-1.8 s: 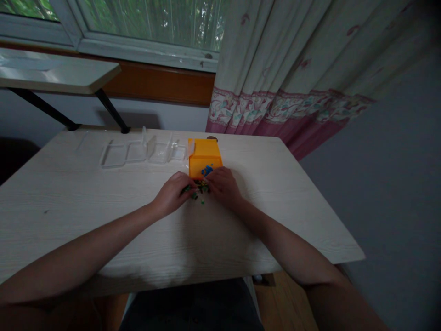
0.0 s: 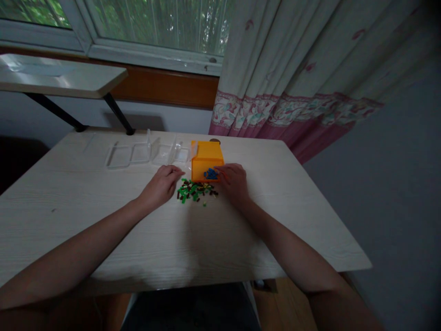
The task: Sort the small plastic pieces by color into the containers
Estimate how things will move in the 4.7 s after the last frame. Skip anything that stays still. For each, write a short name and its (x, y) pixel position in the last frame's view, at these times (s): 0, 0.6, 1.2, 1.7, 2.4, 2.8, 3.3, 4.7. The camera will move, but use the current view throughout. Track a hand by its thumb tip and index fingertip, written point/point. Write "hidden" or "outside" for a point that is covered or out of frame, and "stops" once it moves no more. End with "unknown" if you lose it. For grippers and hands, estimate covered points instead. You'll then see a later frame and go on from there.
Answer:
yellow hinged plastic box: (207, 162) (207, 162) (207, 162) (207, 162) (207, 162) (210, 163) (214, 159) (230, 152)
left hand: (177, 181)/(186, 175) (184, 188)/(192, 184) (187, 194)/(198, 189) (185, 192)/(193, 189) (182, 179)/(187, 175) (191, 183)/(192, 171) (190, 183)/(193, 172) (173, 174)/(178, 166)
right hand: (219, 172)/(216, 169) (214, 190)/(203, 187) (213, 192)/(201, 190) (214, 194)/(203, 197) (236, 170)/(229, 166) (221, 156)/(223, 163) (227, 159)/(228, 158) (236, 163)/(235, 153)

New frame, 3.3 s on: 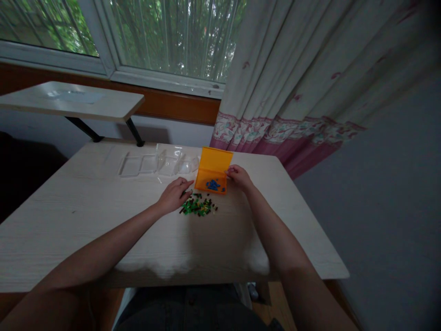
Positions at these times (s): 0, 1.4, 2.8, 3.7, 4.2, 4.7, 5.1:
yellow hinged plastic box: (214, 172) (228, 166) (232, 164) stops
clear hinged plastic container: (170, 164) (170, 164) (183, 169) (219, 170) (208, 175) (207, 176) (207, 180)
left hand: (191, 192)/(195, 182) (178, 185)/(182, 178) (184, 190)/(189, 173) (178, 184)/(186, 176) (183, 188)/(189, 178) (185, 189)/(189, 181) (187, 192)/(193, 182)
right hand: (226, 172)/(226, 171) (233, 176)/(233, 166) (212, 184)/(208, 177) (225, 169)/(220, 172) (221, 171)/(219, 175) (217, 175)/(216, 170) (217, 176)/(214, 173)

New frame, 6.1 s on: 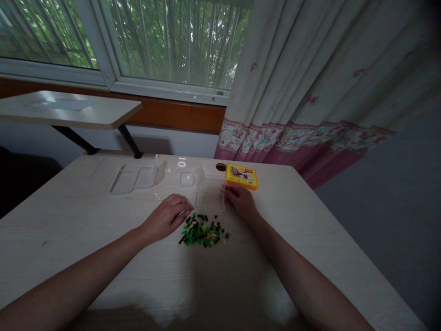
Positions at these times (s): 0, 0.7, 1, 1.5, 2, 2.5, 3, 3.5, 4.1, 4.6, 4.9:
small green plastic piece: hidden (185, 211) (186, 209) (188, 205) (189, 201) (200, 200) (201, 196) (200, 197) (200, 200) hidden hidden
left hand: (188, 213)/(194, 211) (185, 212)/(187, 210) (186, 213)/(187, 214) (188, 210)/(187, 213) (188, 199)/(189, 202) (199, 198)/(199, 202) (200, 196)/(200, 198) (199, 196)/(199, 198) (200, 198)/(199, 201) (196, 208)/(198, 207) (185, 224)/(186, 221)
right hand: (225, 191)/(222, 186) (224, 193)/(226, 183) (225, 193)/(226, 184) (224, 191)/(224, 185) (226, 191)/(225, 184) (225, 191)/(224, 184) (225, 190)/(227, 183) (217, 232)/(211, 227) (214, 230)/(209, 226) (210, 230)/(206, 227) (209, 230)/(206, 226)

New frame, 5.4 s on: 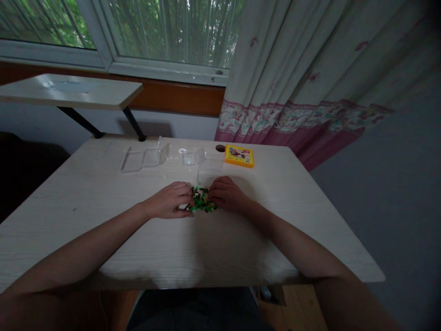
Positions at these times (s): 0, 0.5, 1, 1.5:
left hand: (192, 215)/(192, 207) (192, 212)/(192, 208) (193, 204)/(193, 201) (194, 205)/(193, 202)
right hand: (210, 199)/(209, 199) (214, 190)/(213, 189) (223, 173)/(223, 173) (219, 175)/(219, 176)

